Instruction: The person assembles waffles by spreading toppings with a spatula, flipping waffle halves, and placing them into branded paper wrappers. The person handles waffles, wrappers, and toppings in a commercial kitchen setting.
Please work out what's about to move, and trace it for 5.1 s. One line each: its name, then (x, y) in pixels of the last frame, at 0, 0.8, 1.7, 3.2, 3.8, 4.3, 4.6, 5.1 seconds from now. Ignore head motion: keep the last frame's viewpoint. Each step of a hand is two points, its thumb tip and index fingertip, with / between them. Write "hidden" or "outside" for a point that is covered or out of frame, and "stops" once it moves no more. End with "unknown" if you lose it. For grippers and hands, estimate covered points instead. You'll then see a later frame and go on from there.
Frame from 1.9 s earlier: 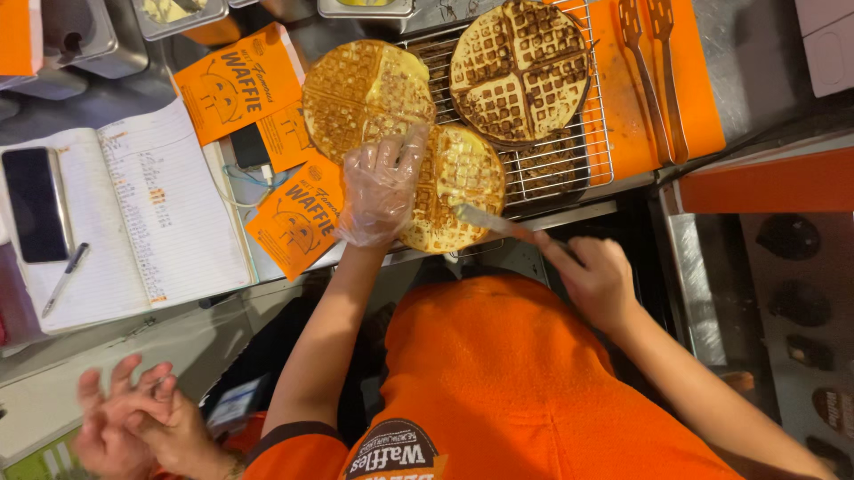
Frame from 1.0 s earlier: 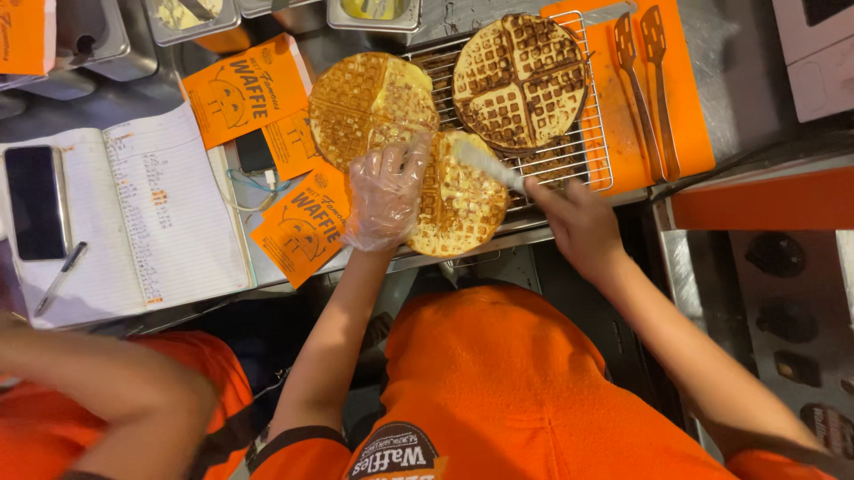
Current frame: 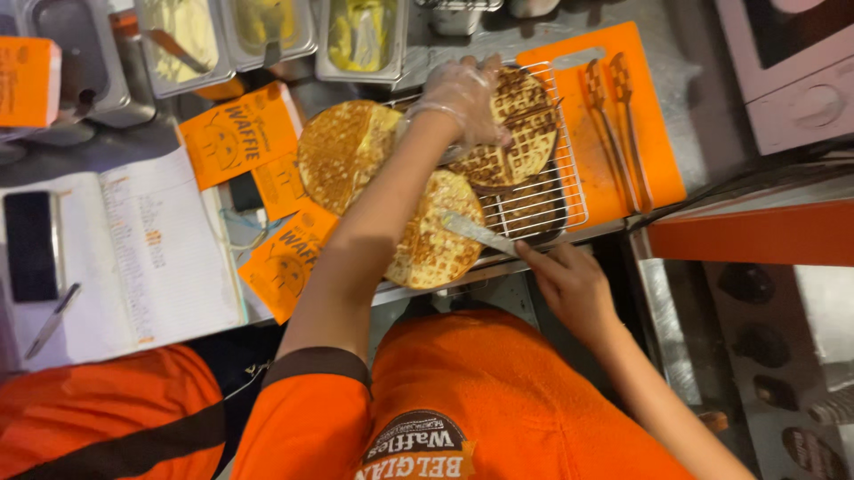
golden round waffle: (427, 231) (427, 231) (468, 198) (486, 192) stops
dark-browned round waffle: (499, 128) (548, 97) (539, 112) stops
metal butter spatula: (494, 240) (497, 242) (536, 232) (457, 58) (555, 238) (489, 253) (495, 258) (519, 228)
left hand: (505, 144)/(487, 59) (486, 136)/(485, 89) (487, 141)/(491, 142) (306, 73)/(311, 72) (448, 221)/(457, 186) (439, 223)/(455, 185) stops
right hand: (537, 269)/(518, 244) (539, 268)/(523, 244) (572, 267)/(566, 245) (488, 40)/(479, 46) (571, 278)/(571, 258) (519, 303)/(517, 270) (538, 305)/(525, 273) (550, 275)/(541, 247)

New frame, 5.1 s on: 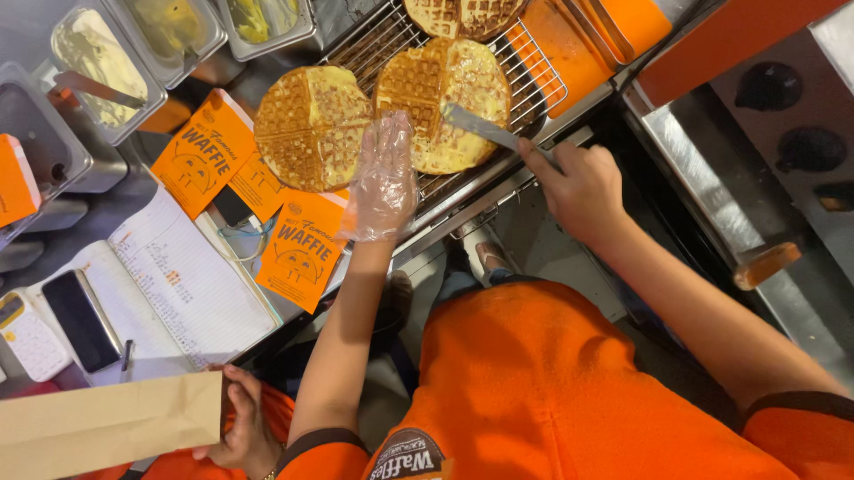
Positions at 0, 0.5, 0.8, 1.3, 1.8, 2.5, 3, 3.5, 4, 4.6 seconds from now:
golden round waffle: (443, 107) (443, 107) (443, 107) (443, 107) (443, 107) (443, 107) (443, 107) (443, 107) (446, 132) (440, 131)
metal butter spatula: (500, 136) (513, 152) (541, 153) (532, 123) (529, 110) (451, 61) (263, 25) stops
slotted metal tongs: (595, 24) (595, 24) (595, 24) (595, 24) (595, 24) (595, 24) (595, 24) outside outside (563, 87)
left hand: (405, 168)/(402, 120) (407, 165)/(406, 116) (407, 166)/(407, 114) (407, 164)/(407, 113) (403, 165)/(407, 116) (398, 171)/(406, 127) (323, 244)/(294, 226) (379, 121)/(356, 106) (406, 104)/(385, 81) (435, 96)/(446, 84)
right hand: (543, 177)/(518, 149) (552, 197)/(533, 163) (575, 196)/(557, 166) (571, 178)/(557, 148) (576, 143)/(551, 122) (492, 89)/(494, 83) outside (598, 26)/(616, 6) (629, 11)/outside (624, 118)/(625, 57)

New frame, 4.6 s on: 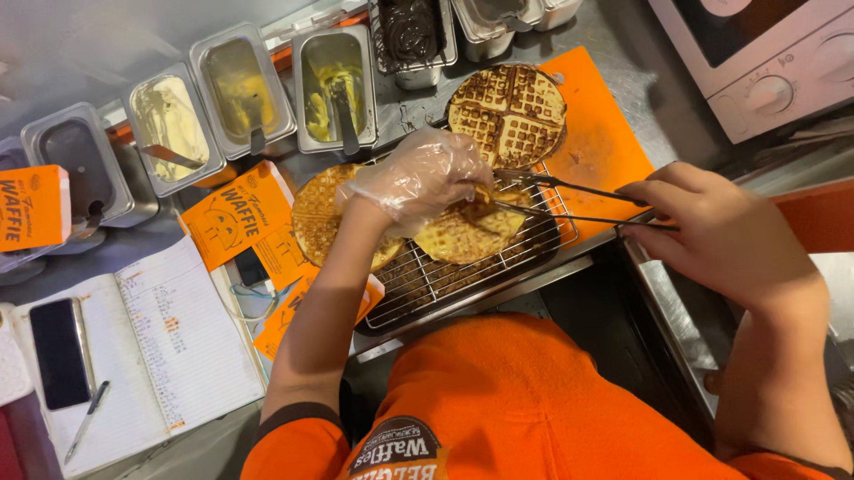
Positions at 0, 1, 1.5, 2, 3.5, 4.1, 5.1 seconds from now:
golden round waffle: (470, 217) (488, 182) (409, 242) (367, 262) (320, 170) (401, 91) (455, 211)
chocolate-coated spatula: hidden outside outside outside outside outside (526, 224)
slotted metal tongs: (580, 203) (528, 186) (615, 138) (592, 140) stops
left hand: (477, 191)/(486, 183) (459, 190)/(468, 179) (442, 273)/(419, 256) (406, 335)/(410, 315) (311, 204)/(283, 162) (358, 63)/(381, 38) (377, 214)/(405, 159)
right hand: (626, 233)/(628, 191) (555, 228)/(568, 208) (610, 171)/(641, 140) outside outside outside/(531, 8) (577, 265)/(568, 263)

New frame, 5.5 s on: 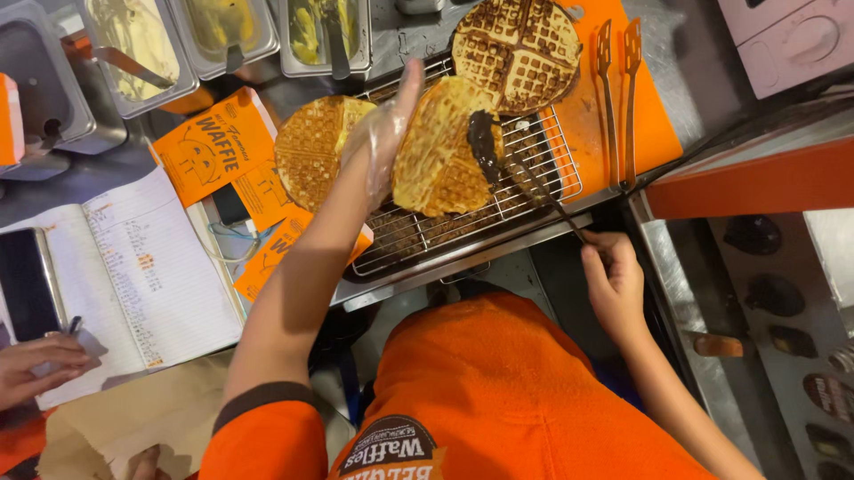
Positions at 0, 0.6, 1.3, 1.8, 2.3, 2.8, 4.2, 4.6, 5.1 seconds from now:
chocolate-coated spatula: (555, 207) (530, 172) (521, 176) (515, 190) (540, 204) (537, 170) (519, 218) (547, 213) outside
left hand: (413, 61)/(451, 99) (483, 223)/(486, 200) (470, 216)/(480, 189) (464, 216)/(479, 192) (461, 220)/(471, 204) (459, 219)/(473, 199) (446, 229)/(451, 214) (451, 231)/(458, 212) (452, 229)/(456, 206)
right hand: (588, 253)/(588, 242) (572, 197)/(567, 182) (562, 204)/(555, 185) (556, 218)/(547, 199) (597, 238)/(582, 218) (577, 212)/(570, 193) (559, 233)/(557, 229) (595, 233)/(591, 236) outside

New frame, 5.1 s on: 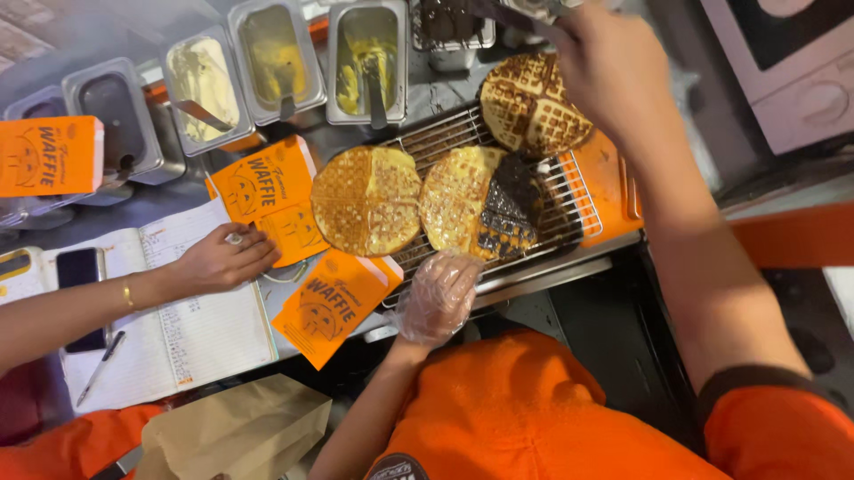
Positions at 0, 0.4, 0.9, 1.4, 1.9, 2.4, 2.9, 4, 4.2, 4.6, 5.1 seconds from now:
golden round waffle: (480, 204) (480, 204) (480, 204) (480, 204) (480, 204) (480, 204) (480, 204) (487, 207) (488, 206) (509, 209) (520, 220)
chocolate-coated spatula: (523, 21) (487, 1) (500, 10) (553, 149) (547, 255) (536, 288) (521, 278) (558, 273) (557, 272) (589, 297) (554, 122)
left hand: (474, 282)/(479, 261) (471, 279)/(475, 256) (473, 274)/(477, 254) (471, 280)/(472, 266) (466, 296)/(472, 277) (463, 299)/(470, 281) (466, 296)/(473, 278) (460, 169)/(427, 177) (459, 158)/(442, 183) (504, 208)/(511, 193) (532, 245)/(517, 195)
right hand: (570, 47)/(566, 34) outside outside/(561, 3) (619, 172)/(617, 182) (584, 289)/(580, 279) (573, 324)/(567, 310) (554, 324)/(552, 315) (601, 323)/(595, 314) (593, 309)/(588, 310) (630, 346)/(615, 344) (614, 169)/(610, 171)

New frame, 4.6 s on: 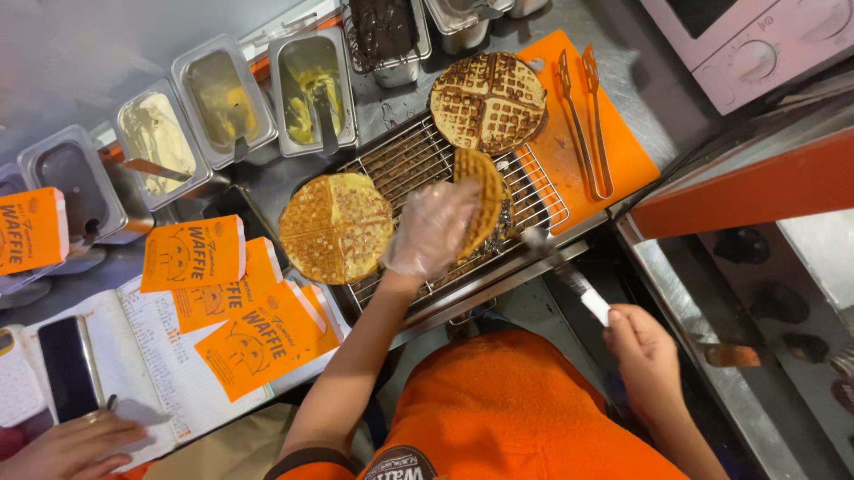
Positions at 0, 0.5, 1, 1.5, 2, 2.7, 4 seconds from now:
golden round waffle: (335, 228) (335, 228) (335, 228) (342, 230) (361, 214) (619, 48) (580, 84)
chocolate-coated spatula: (570, 276) (503, 115) (375, 41) (409, 50) stops
slotted metal tongs: (586, 123) (586, 123) (586, 123) (582, 120) (474, 194) (649, 109) (622, 135)
left hand: (470, 203)/(476, 188) (503, 234)/(482, 189) (366, 260)/(346, 231) (307, 238)/(282, 236) (339, 202)/(341, 190) (484, 205)/(443, 191) (506, 196)/(465, 175)
right hand: (613, 315)/(599, 317) (561, 149)/(559, 152) (399, 32)/(398, 14) (588, 165)/(606, 143) (542, 209)/(533, 174) (684, 185)/(693, 162) (657, 185)/(671, 171)

